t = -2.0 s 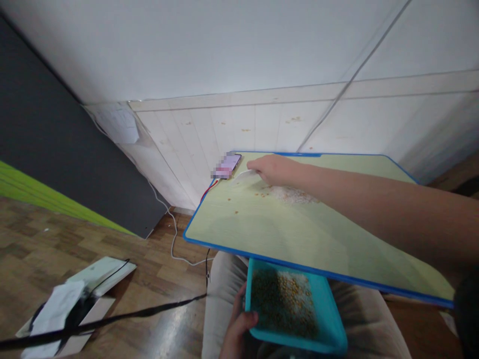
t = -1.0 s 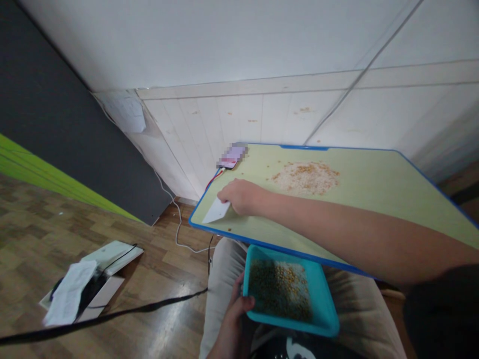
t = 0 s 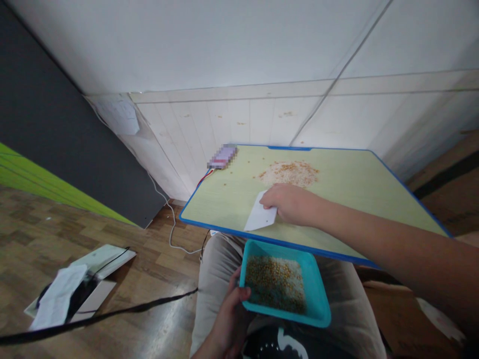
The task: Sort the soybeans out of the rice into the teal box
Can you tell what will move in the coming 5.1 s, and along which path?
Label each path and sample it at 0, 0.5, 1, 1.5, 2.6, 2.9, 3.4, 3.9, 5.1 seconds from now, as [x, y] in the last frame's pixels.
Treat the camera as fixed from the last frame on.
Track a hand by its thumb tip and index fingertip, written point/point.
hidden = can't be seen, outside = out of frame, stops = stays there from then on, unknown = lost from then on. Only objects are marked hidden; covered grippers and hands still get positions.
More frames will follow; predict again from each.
white plastic scraper card: [261, 212] [287, 218] [290, 198] [317, 178] [298, 181] [299, 185] [304, 197] [309, 203] [349, 200]
left hand: [247, 290]/[249, 263] [253, 290]/[252, 263] [254, 289]/[253, 264] [251, 289]/[251, 266] [256, 287]/[255, 263] stops
right hand: [274, 209]/[264, 215] [300, 215]/[289, 221] [311, 196]/[294, 197] [338, 176]/[329, 180] [316, 180]/[306, 180] [320, 185]/[309, 185] [328, 197]/[317, 199] [335, 205]/[325, 209] [355, 200]/[348, 200]

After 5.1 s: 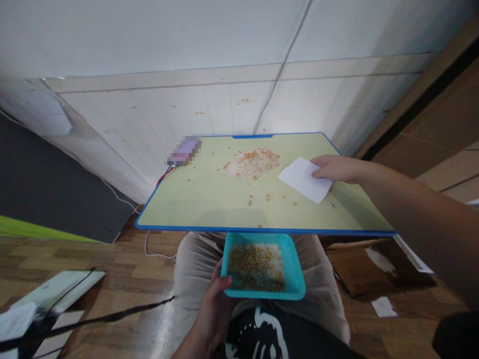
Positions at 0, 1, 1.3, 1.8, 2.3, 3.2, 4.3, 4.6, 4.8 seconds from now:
white plastic scraper card: [305, 179] [283, 195] [281, 179] [255, 167] [253, 169] [255, 169] [264, 189] [267, 194] [268, 197]
right hand: [310, 179]/[305, 180] [287, 196]/[283, 192] [288, 179]/[279, 179] [269, 164]/[262, 166] [267, 168]/[260, 169] [268, 168]/[259, 168] [280, 186]/[276, 191] [285, 193]/[281, 199] [287, 199]/[284, 205]

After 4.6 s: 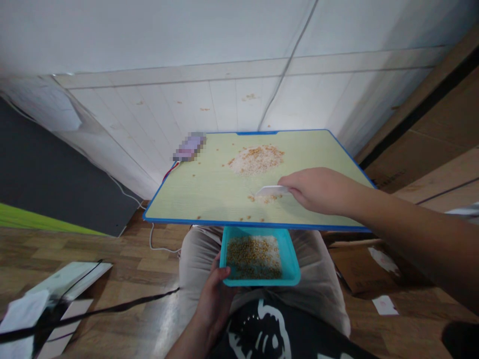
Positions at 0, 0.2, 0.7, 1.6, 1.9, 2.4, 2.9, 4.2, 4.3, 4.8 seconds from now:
white plastic scraper card: [271, 189] [273, 193] [273, 193] [196, 157] [188, 171] [195, 195] [217, 200] [271, 189] [268, 186] [260, 169]
teal plastic box: [259, 256] [259, 256] [259, 256] [247, 255] [242, 252] [244, 255] [246, 257] [260, 257] stops
left hand: [230, 267]/[232, 248] [229, 267]/[232, 250] [230, 268]/[230, 247] [216, 271]/[219, 248] [212, 271]/[215, 248] [215, 274]/[218, 248] [215, 276]/[218, 249] [228, 273]/[230, 256] [228, 272]/[232, 255] [227, 269]/[235, 256]
right hand: [290, 189]/[285, 195] [291, 194]/[288, 200] [290, 194]/[285, 197] [207, 154]/[201, 155] [200, 166]/[195, 169] [207, 180]/[201, 188] [223, 185]/[219, 194] [280, 181]/[271, 188] [279, 175]/[269, 183] [278, 168]/[267, 163]

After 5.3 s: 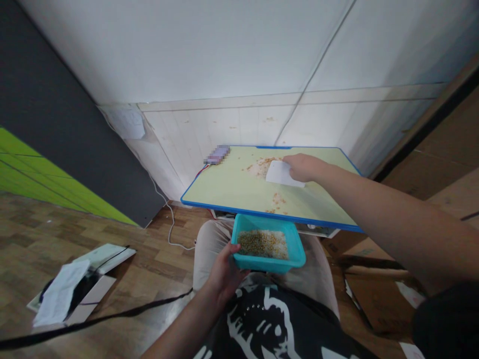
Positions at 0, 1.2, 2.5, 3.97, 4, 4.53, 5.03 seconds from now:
white plastic scraper card: [284, 175] [285, 180] [305, 190] [305, 189] [304, 188] [291, 189] [290, 194]
right hand: [291, 171]/[284, 166] [293, 177]/[283, 174] [310, 186]/[306, 186] [307, 189]/[304, 186] [307, 189]/[304, 186] [297, 188]/[289, 183] [295, 191]/[288, 188]

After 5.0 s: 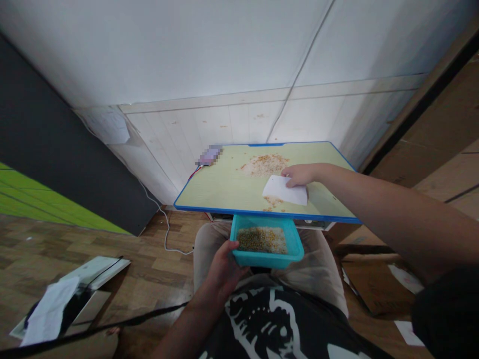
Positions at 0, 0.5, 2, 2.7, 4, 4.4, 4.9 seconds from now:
white plastic scraper card: [285, 190] [284, 195] [281, 198] hidden [268, 180] [272, 188] [270, 197]

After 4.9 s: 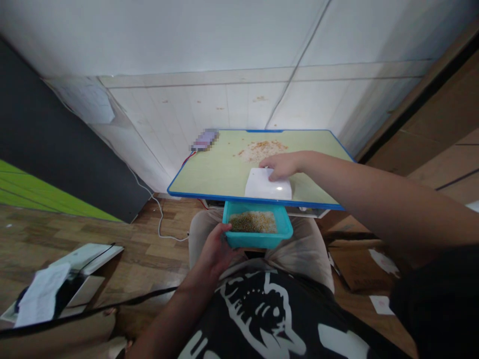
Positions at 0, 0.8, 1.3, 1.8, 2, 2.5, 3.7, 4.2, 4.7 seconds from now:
white plastic scraper card: [268, 184] [269, 184] [268, 184] [277, 177] [273, 183] [274, 184] [295, 163] [288, 160] [285, 160]
right hand: [273, 181]/[261, 178] [277, 180]/[264, 176] [275, 181]/[263, 176] [283, 174]/[267, 166] [279, 179]/[264, 175] [279, 183]/[268, 180] [302, 161]/[288, 160] [295, 162]/[284, 161] [289, 160]/[282, 157]

